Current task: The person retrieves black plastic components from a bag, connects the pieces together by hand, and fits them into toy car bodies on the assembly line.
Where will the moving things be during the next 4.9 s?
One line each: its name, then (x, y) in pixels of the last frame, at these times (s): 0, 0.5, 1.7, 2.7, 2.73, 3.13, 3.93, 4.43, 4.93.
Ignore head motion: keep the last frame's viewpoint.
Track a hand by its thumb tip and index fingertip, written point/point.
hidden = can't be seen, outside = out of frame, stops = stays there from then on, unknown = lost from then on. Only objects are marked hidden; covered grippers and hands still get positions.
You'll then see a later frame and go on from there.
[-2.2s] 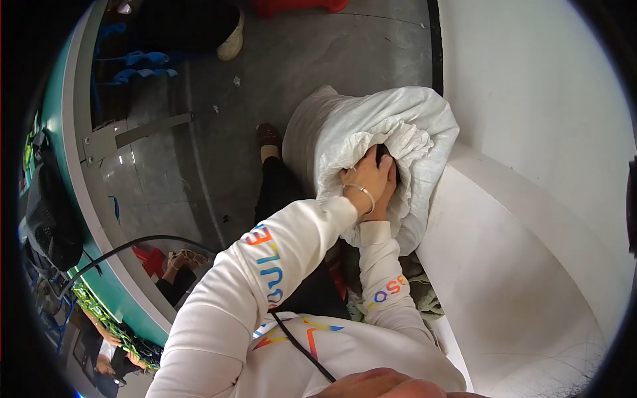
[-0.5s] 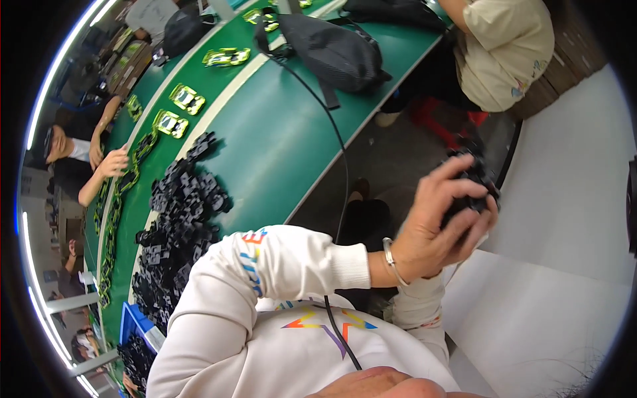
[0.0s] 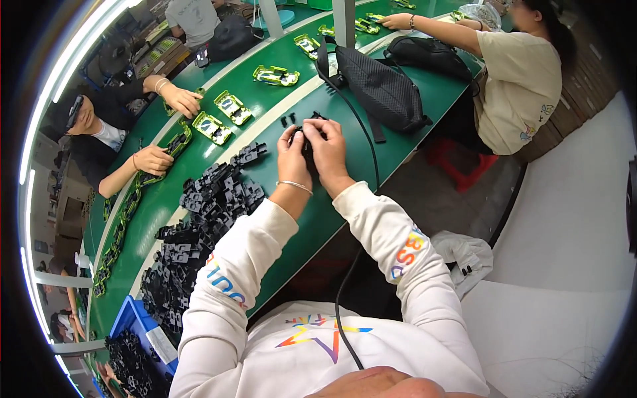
white woven sack: (460, 261) (460, 261) (460, 261) (437, 266) (440, 271) (451, 261) (446, 259) stops
left hand: (297, 131)/(294, 125) (289, 140)/(285, 115) (286, 143)/(290, 129) (342, 125)/(346, 111) (376, 154)/(383, 141) (436, 282)/(439, 280) (429, 255)/(443, 242) (433, 262)/(434, 254) (451, 273)/(440, 268)
right hand: (307, 126)/(306, 123) (321, 122)/(304, 109) (416, 191)/(409, 182) (437, 281)/(442, 276) (438, 279)/(444, 274) (458, 270)/(467, 266) (453, 253)/(457, 252) (437, 271)/(442, 271) (442, 271)/(442, 274)

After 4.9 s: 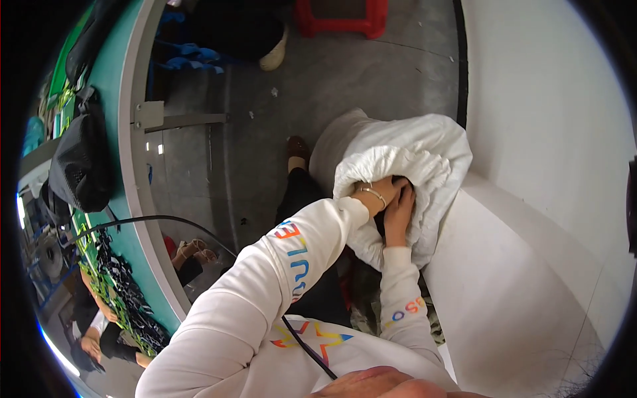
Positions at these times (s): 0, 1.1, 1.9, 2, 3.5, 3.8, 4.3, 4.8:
handful of small black plastic clips: (399, 184) (413, 203) (449, 262) (455, 269) (110, 245) hidden hidden hidden
left hand: (410, 186)/(396, 179) (425, 209)/(416, 192) (451, 277)/(450, 249) (460, 288)/(461, 257) (104, 259)/(96, 247) (116, 263)/(106, 250) (102, 273)/(90, 256) (113, 263)/(103, 253)
right hand: (398, 187)/(403, 182) (424, 213)/(412, 199) (437, 262)/(426, 244) (440, 265)/(428, 246) (101, 242)/(90, 232) (95, 224)/(81, 225) (84, 261)/(73, 246) (86, 265)/(82, 244)

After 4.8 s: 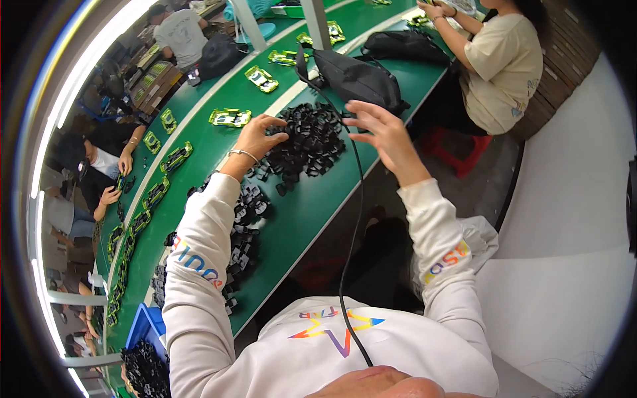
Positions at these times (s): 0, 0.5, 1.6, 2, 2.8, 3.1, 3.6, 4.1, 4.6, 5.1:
handful of small black plastic clips: hidden hidden hidden hidden (448, 249) (460, 246) (494, 256) (472, 153) (288, 111) (306, 114)
left hand: (286, 137)/(284, 124) (456, 222)/(462, 217) (438, 247)/(435, 245) (431, 249)/(431, 243) (450, 245)/(440, 246) (468, 252)/(465, 248) (499, 265)/(499, 258) (487, 164)/(485, 147) (288, 99)/(285, 99) (288, 100)/(291, 103)
right hand: (363, 112)/(352, 104) (452, 255)/(451, 251) (433, 256)/(444, 251) (434, 250)/(435, 250) unknown

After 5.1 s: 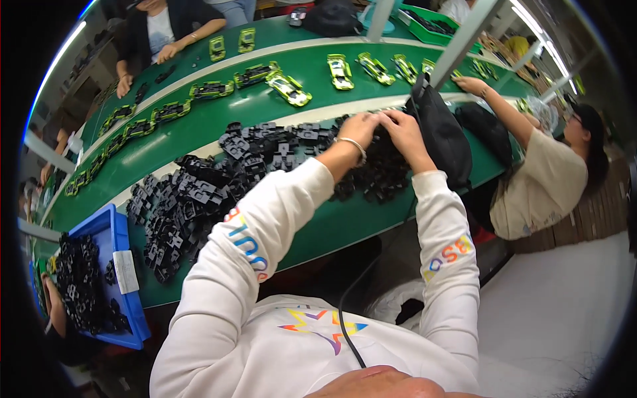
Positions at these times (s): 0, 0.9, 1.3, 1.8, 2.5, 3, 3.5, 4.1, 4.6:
black plastic toy car interior: hidden hidden hidden (107, 281) (100, 276) (107, 227) (172, 183) (192, 178) (194, 187)
small black plastic clip: hidden hidden hidden hidden hidden hidden (307, 128) (205, 164) (201, 178)
left hand: (374, 115)/(371, 116) (321, 179)/(322, 170) (178, 247)/(174, 229) (117, 296)/(112, 288) (103, 273)/(99, 269) (89, 216)/(107, 205) (156, 190)/(166, 171) (191, 194)/(188, 171) (193, 198)/(190, 170)
right hand: (376, 115)/(377, 114) (348, 160)/(348, 148) (302, 174)/(300, 159) (347, 179)/(342, 167) (330, 175)/(329, 167) (332, 177)/(331, 167) (310, 138)/(300, 122) (204, 165)/(198, 159) (205, 180)/(200, 170)

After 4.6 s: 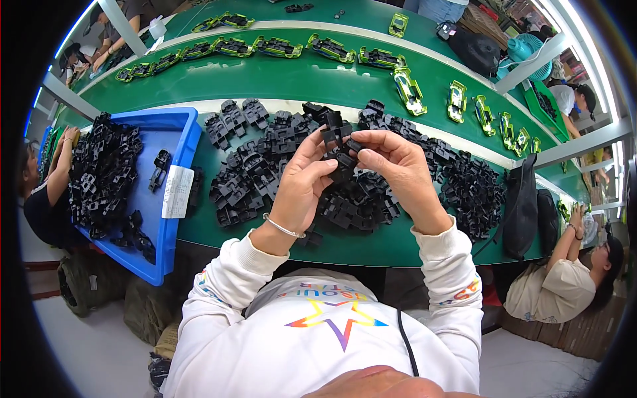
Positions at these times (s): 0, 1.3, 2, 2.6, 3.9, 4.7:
black plastic toy car interior: (338, 149) (345, 141) (348, 158) (352, 162) (362, 164) (354, 154)
small black plastic clip: (354, 146) (356, 144) (359, 146) (360, 148) (367, 151) hidden
left hand: (333, 161)/(334, 127) (347, 166)/(336, 126) (323, 141)/(340, 142) (335, 140)/(347, 146) (345, 144)/(358, 150) (359, 156)/(346, 148)
right hand: (362, 152)/(355, 137) (361, 139)/(360, 139) (371, 148)/(369, 141) (372, 150)/(371, 145) (373, 154)/(371, 145) (365, 164)/(367, 134)

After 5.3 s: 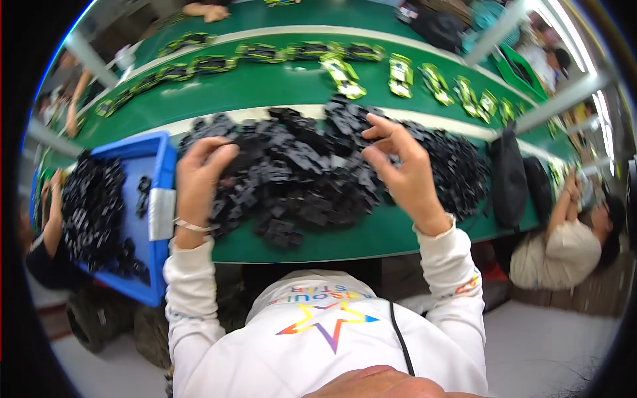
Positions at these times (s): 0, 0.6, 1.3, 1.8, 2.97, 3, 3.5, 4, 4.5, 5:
black plastic toy car interior: (143, 197) (143, 197) (151, 180) (167, 166) (291, 138) (292, 138) (301, 137) (301, 140) (295, 144) (243, 156)
small black plastic clip: hidden hidden (447, 169) (391, 132) (297, 159) (298, 159) hidden hidden hidden hidden
left hand: (229, 148)/(229, 146) (202, 165)/(192, 153) (155, 186)/(146, 175) (157, 164)/(171, 139) (303, 168)/(280, 134) (303, 168)/(280, 133) (301, 165)/(289, 132) (296, 163)/(285, 137) (286, 156)/(281, 134) (238, 163)/(234, 143)
right hand: (368, 154)/(371, 119) (420, 184)/(423, 175) (449, 165)/(446, 156) (400, 147)/(396, 136) (306, 164)/(313, 153) (306, 163)/(313, 154) (309, 159)/(316, 137) (307, 159)/(313, 144) (304, 167)/(309, 144) (439, 181)/(441, 171)

